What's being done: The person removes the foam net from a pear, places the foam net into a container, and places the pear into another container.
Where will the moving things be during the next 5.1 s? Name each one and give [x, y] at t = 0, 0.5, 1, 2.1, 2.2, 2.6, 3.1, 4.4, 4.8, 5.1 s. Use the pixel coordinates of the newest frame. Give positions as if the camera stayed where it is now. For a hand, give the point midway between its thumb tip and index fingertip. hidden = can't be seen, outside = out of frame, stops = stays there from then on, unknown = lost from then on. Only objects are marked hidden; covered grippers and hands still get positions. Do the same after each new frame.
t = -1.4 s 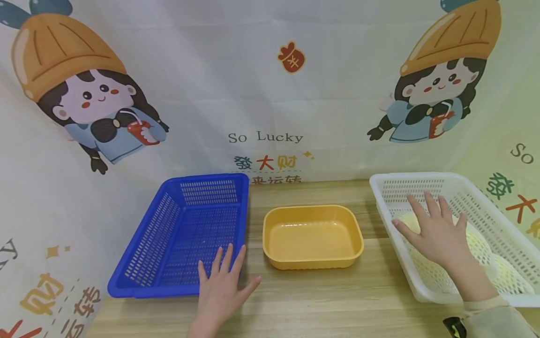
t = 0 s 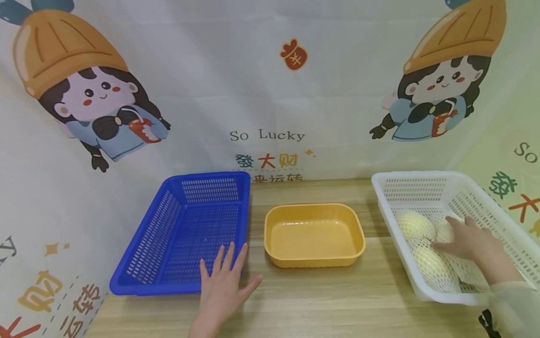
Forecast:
pale yellow pear: [464, 255] [464, 256] [462, 238] [327, 298] [326, 305] [324, 312] stops
white foam net: [467, 264] [468, 264] [464, 246] [327, 299] [326, 306] [324, 314] [324, 316] [329, 317] stops
right hand: [421, 227] [424, 229] [426, 216] [307, 293] [305, 300] [300, 309] [300, 311] [321, 312] stops

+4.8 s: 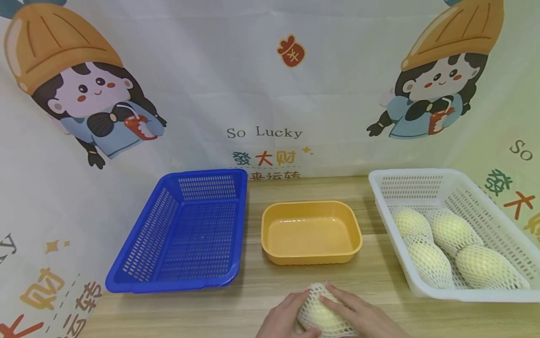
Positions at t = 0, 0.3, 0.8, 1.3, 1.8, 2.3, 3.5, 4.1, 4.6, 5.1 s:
pale yellow pear: [322, 311] [322, 311] [322, 311] [325, 313] [326, 313] [328, 314] [326, 316] [324, 316] [311, 310] [292, 303]
white foam net: [325, 313] [325, 312] [325, 312] [327, 314] [329, 313] [331, 314] [332, 316] [334, 316] [330, 312] [333, 291]
left hand: [308, 298] [309, 299] [309, 299] [313, 299] [310, 293] [302, 292] [313, 304] [311, 304] [304, 299] [286, 292]
right hand: [317, 310] [318, 310] [320, 311] [317, 316] [331, 308] [325, 308] [326, 309] [333, 305] [335, 303] [338, 281]

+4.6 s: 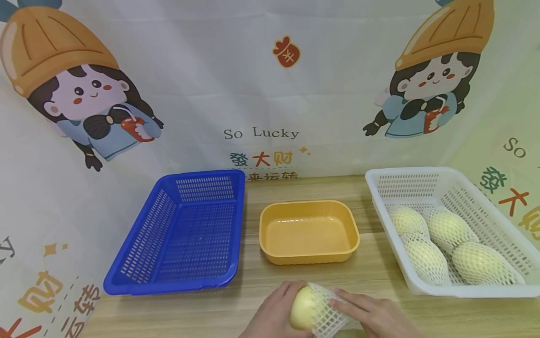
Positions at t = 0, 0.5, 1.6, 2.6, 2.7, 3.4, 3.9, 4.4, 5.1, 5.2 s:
pale yellow pear: [310, 309] [290, 302] [208, 253] [213, 257] [214, 257] [215, 261] stops
white foam net: [328, 311] [330, 290] [335, 255] [322, 237] [320, 234] [311, 216] [313, 224] [315, 234] [319, 237] [319, 237]
left hand: [303, 298] [284, 291] [208, 245] [212, 250] [212, 250] [213, 254] stops
right hand: [333, 301] [336, 279] [341, 249] [329, 232] [326, 229] [313, 213] [313, 216] [307, 228] [304, 237] [304, 236]

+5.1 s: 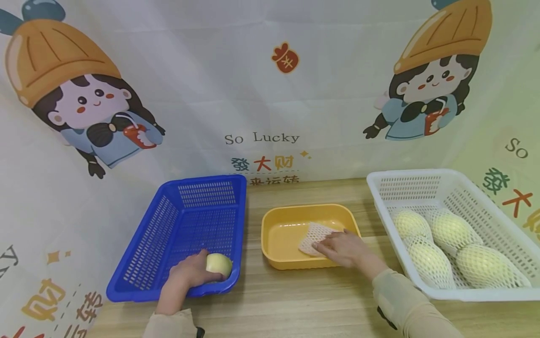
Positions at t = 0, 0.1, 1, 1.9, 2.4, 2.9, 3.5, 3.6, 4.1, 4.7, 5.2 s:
pale yellow pear: [430, 264] [430, 264] [430, 264] [430, 264] [430, 264] [429, 262] [429, 260] [429, 260] [424, 249] [401, 229] [348, 255]
white foam net: [432, 266] [432, 266] [432, 266] [432, 266] [432, 266] [429, 264] [429, 262] [429, 262] [424, 251] [401, 231] [347, 256]
left hand: [214, 259] [214, 260] [215, 242] [232, 257] stops
right hand: [306, 241] [306, 240] [320, 221] [379, 227] [394, 240] [399, 249] [397, 247] [397, 248] [398, 240] [382, 224] [335, 253]

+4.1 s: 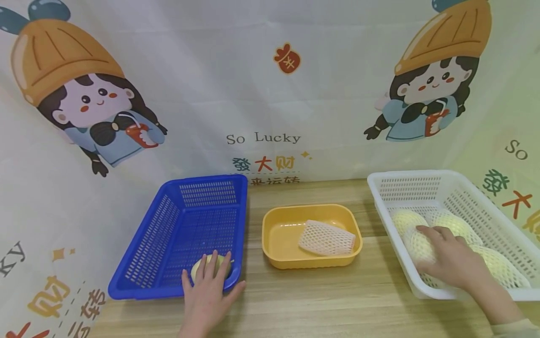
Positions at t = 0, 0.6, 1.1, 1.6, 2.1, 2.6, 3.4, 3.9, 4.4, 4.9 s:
pale yellow pear: [424, 249] [401, 228] [348, 253] [321, 279] [316, 294] [317, 297] stops
white foam net: [424, 251] [401, 230] [347, 254] [320, 280] [315, 295] [316, 298] stops
right hand: [398, 240] [383, 224] [336, 252] [310, 279] [303, 293] [304, 296] [304, 296] [309, 297] [311, 299] [314, 300]

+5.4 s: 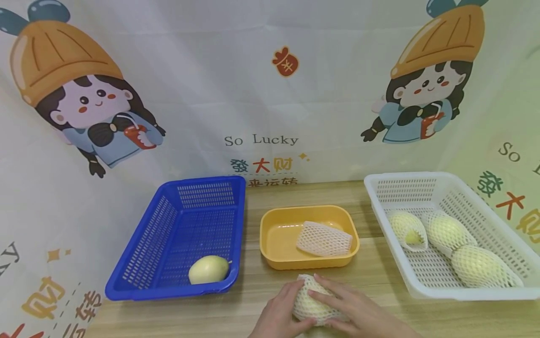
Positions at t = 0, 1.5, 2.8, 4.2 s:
pale yellow pear: [315, 300] [312, 303] [313, 305] [287, 300]
white foam net: [317, 301] [316, 304] [319, 307] [324, 292]
left hand: [303, 290] [288, 287] [302, 296] [282, 288]
right hand: [308, 297] [316, 294] [310, 296] [326, 279]

